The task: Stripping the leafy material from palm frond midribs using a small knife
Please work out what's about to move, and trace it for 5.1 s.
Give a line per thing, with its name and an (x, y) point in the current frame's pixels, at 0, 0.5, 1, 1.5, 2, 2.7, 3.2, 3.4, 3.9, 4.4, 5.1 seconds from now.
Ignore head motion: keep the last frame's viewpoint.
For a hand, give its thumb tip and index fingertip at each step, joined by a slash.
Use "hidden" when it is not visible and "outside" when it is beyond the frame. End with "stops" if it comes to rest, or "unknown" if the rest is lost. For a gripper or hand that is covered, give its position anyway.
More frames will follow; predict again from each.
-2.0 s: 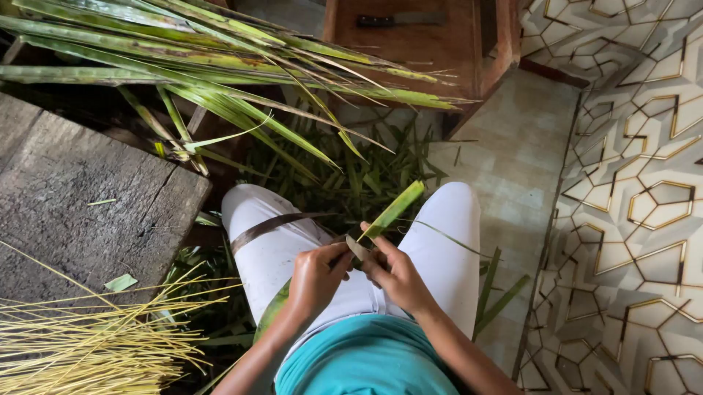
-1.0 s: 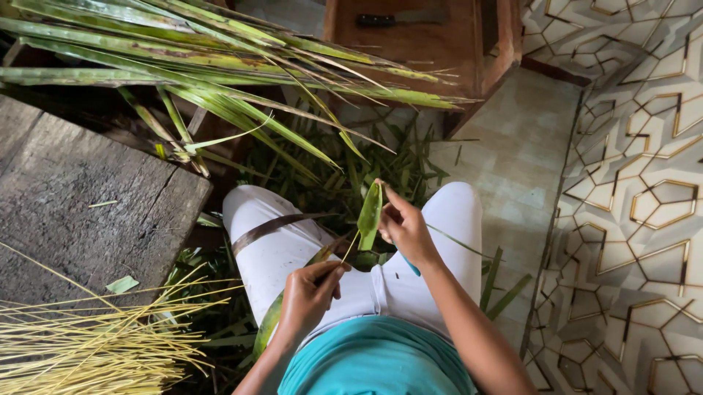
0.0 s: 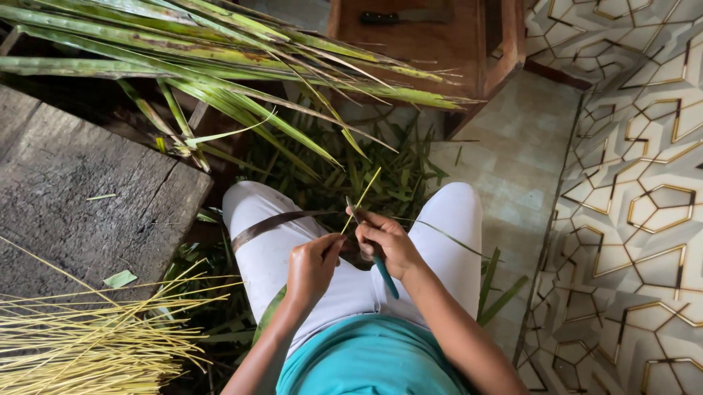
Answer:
small knife with blue handle: (373, 252) (407, 219) (378, 267) (397, 241) (393, 250) (393, 252) (375, 282) (393, 259) (375, 281) (410, 238) (421, 239)
thin yellow palm midrib: (344, 229) (331, 248) (347, 232) (335, 242) (342, 240) (339, 239) (342, 235) (340, 242) (339, 236) (323, 249) (226, 303)
left hand: (339, 245)/(342, 237) (325, 267)/(331, 264) (342, 248)/(346, 244) (329, 258)/(330, 252) (337, 255)/(342, 249) (331, 254)/(337, 246) (333, 250)/(340, 239) (330, 258)/(337, 250) (331, 252)/(335, 243) (317, 263)/(322, 255) (308, 265)/(307, 261)
right hand: (360, 227)/(353, 208) (401, 187)/(397, 169) (362, 244)/(354, 222) (381, 213)/(377, 194) (380, 216)/(372, 196) (378, 218)/(371, 195) (360, 250)/(349, 228) (381, 228)/(371, 203) (360, 255)/(353, 225) (406, 207)/(399, 184) (416, 211)/(408, 186)

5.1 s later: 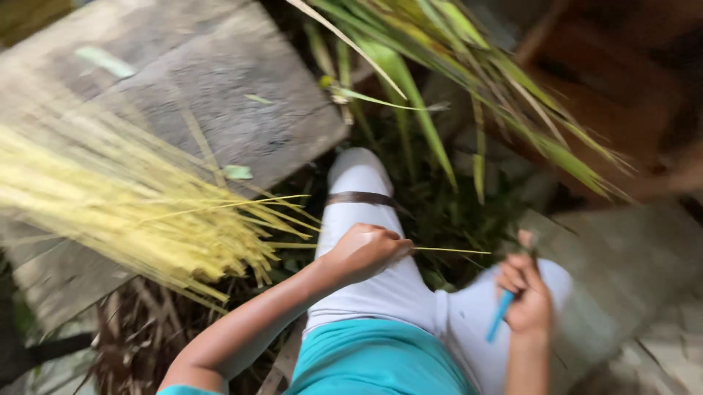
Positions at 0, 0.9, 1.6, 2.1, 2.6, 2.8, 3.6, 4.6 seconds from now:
small knife with blue handle: (509, 292) (462, 290) (464, 292) (454, 285) (446, 278) (449, 270) (438, 222) (508, 278)
thin yellow palm midrib: (319, 246) (222, 210) hidden hidden hidden hidden hidden hidden
long green palm leaflet: hidden hidden hidden hidden (413, 57) (418, 58) (447, 133) (510, 213)
left hand: (404, 254)/(402, 251) (295, 216)/(302, 189) (287, 252)/(283, 246) (417, 171)/(426, 154) (434, 85)/(433, 70) (427, 76)/(427, 64) (489, 200)/(483, 192) (492, 216)/(499, 202)
right hand: (519, 264)/(522, 237) (468, 259)/(461, 237) (471, 260)/(466, 238) (461, 255)/(455, 237) (451, 249)/(443, 233) (454, 242)/(447, 227) (458, 216)/(450, 195) (519, 253)/(513, 259)

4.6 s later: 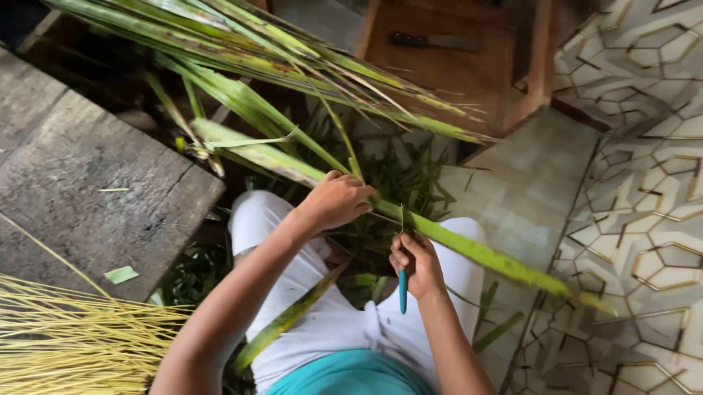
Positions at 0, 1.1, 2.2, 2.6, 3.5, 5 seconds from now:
small knife with blue handle: (402, 263) (375, 292) (367, 337) (373, 345) (378, 326) (394, 293)
long green palm leaflet: (379, 204) (345, 252) (345, 269) (355, 285) (360, 274) (344, 282)
left hand: (369, 211)/(371, 194) (333, 294)/(336, 263) (332, 302)/(330, 284) (353, 307)/(346, 286) (355, 296)/(356, 309) (322, 322)/(323, 330)
right hand: (403, 236)/(400, 243) (363, 256)/(368, 255) (344, 301)/(345, 297) (348, 311)/(352, 311) (362, 298)/(355, 294) (386, 259)/(383, 241)

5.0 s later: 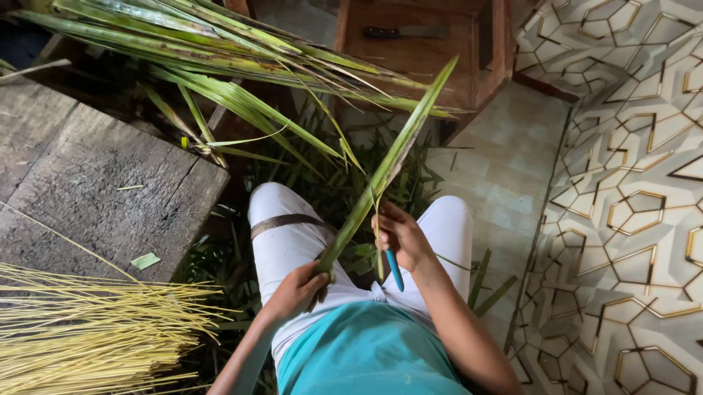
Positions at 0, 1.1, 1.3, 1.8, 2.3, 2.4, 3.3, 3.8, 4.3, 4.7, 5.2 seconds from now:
small knife with blue handle: (388, 248) (372, 257) (371, 260) (371, 261) (386, 247) (381, 252) (374, 267) (387, 253) (405, 227) (410, 234) (379, 267)
long green palm leaflet: (343, 238) (336, 232) (344, 224) (337, 232) (339, 248) (337, 248) (342, 235) (350, 257) (343, 249) (335, 224) (351, 233)
left hand: (326, 275)/(327, 283) (350, 266)/(334, 229) (349, 248)/(344, 221) (344, 255)/(340, 230) (335, 277)/(337, 250) (346, 274)/(343, 242) (349, 244)/(352, 228) (352, 260)/(357, 249) (345, 263)/(347, 260) (334, 231)/(350, 233) (352, 243)/(353, 237)
right hand: (378, 219)/(375, 205) (361, 228)/(359, 216) (357, 232)/(355, 215) (356, 235)/(353, 215) (375, 218)/(372, 200) (371, 225)/(369, 208) (359, 239)/(358, 224) (378, 219)/(377, 204) (403, 200)/(405, 176) (407, 203)/(408, 184) (366, 247)/(362, 213)

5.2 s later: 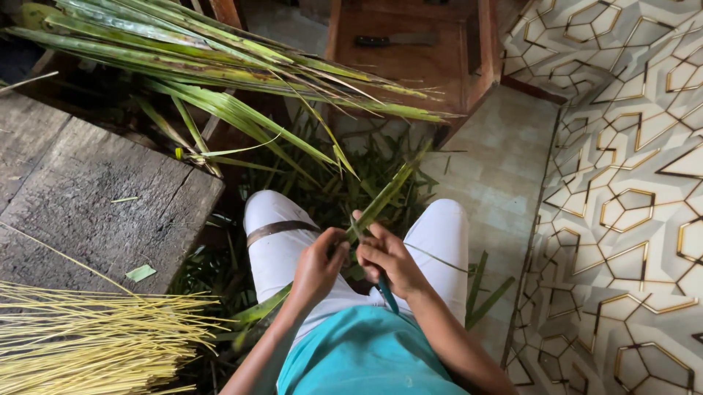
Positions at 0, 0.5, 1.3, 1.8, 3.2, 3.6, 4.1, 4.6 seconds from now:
small knife with blue handle: (375, 270) (371, 275) (384, 262) (383, 279) (371, 275) (408, 237) (376, 279) (384, 270)
long green palm leaflet: (346, 237) (344, 247) (344, 251) (334, 240) (336, 246) (329, 255) (336, 254) (328, 242)
left hand: (347, 247)/(348, 241) (349, 244)/(346, 260) (341, 255)/(344, 258) (329, 245)/(332, 250) (331, 246)/(338, 254) (322, 255)/(325, 269) (345, 269)/(339, 251) (331, 248)/(331, 263)
right hand: (361, 250)/(356, 216) (350, 258)/(352, 261) (372, 235)/(367, 222) (371, 252)/(367, 232) (355, 251)/(349, 225) (404, 208)/(401, 183) (358, 250)/(351, 226) (370, 246)/(366, 217)

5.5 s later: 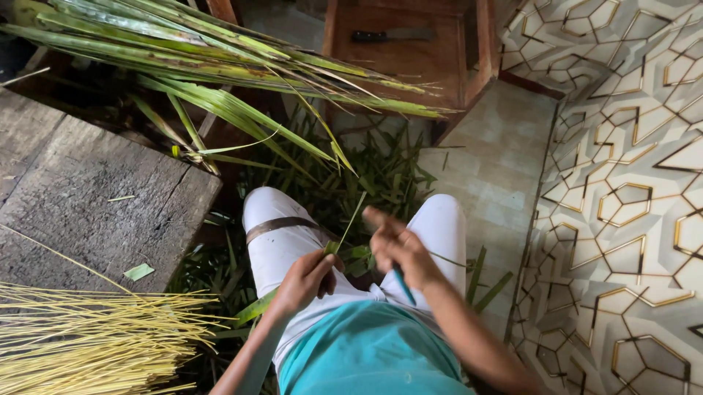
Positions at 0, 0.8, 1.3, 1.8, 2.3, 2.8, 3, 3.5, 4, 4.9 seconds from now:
small knife with blue handle: (393, 266) (394, 269) (393, 265) (383, 280) (398, 275) (409, 263) (413, 259) (383, 277) (384, 274) (377, 274)
long green palm leaflet: (331, 249) (330, 252) (338, 258) (339, 254) (339, 255) (361, 251) (356, 247) (359, 245) (359, 240) (350, 238)
left hand: (333, 257)/(339, 272) (335, 268)/(338, 265) (327, 279)/(331, 246) (340, 268)/(354, 263) (347, 259)/(353, 233) (358, 259)/(365, 246) (351, 258)/(351, 271) (353, 244)/(350, 261) (354, 248)/(358, 257) (346, 250)/(348, 250)
right hand: (376, 237)/(370, 209) (372, 241)/(365, 214) (380, 234)/(368, 217) (367, 262)/(353, 236) (377, 249)/(368, 216) (399, 229)/(389, 202) (404, 226)/(390, 198) (362, 261)/(366, 269) (368, 252)/(365, 252) (363, 252)/(357, 230)

